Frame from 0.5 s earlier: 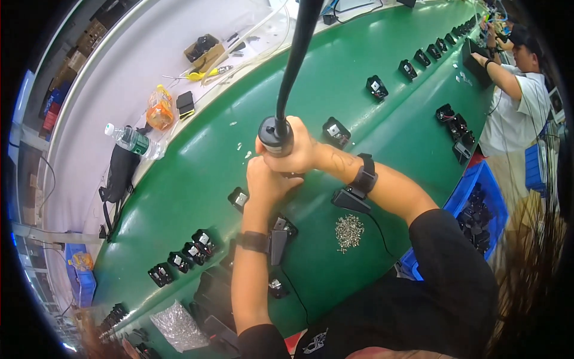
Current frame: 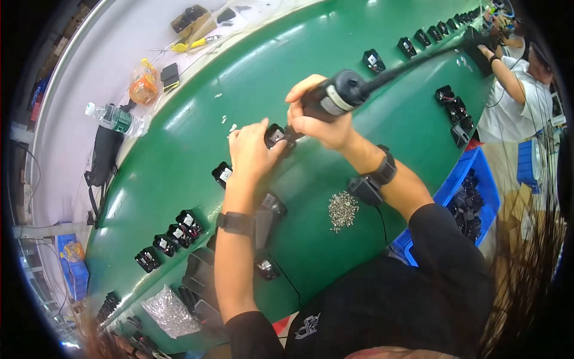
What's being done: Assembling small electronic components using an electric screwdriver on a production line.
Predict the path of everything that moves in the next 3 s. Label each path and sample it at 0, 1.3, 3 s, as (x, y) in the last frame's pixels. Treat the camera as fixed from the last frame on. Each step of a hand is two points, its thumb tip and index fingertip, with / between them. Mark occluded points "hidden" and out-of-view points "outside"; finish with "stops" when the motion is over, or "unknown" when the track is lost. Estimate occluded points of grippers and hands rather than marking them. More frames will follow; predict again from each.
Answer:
black corded electric screwdriver: (328, 100) (376, 160) (333, 139)
black plastic housing with white component: (277, 137) (265, 166) (265, 166)
black plastic housing with white component: hidden (306, 174) (294, 178)
left hand: (283, 145)/(268, 129) (316, 186)/(298, 157) (310, 187)/(295, 167)
right hand: (294, 121)/(290, 100) (339, 173)/(342, 148) (306, 169)/(296, 143)

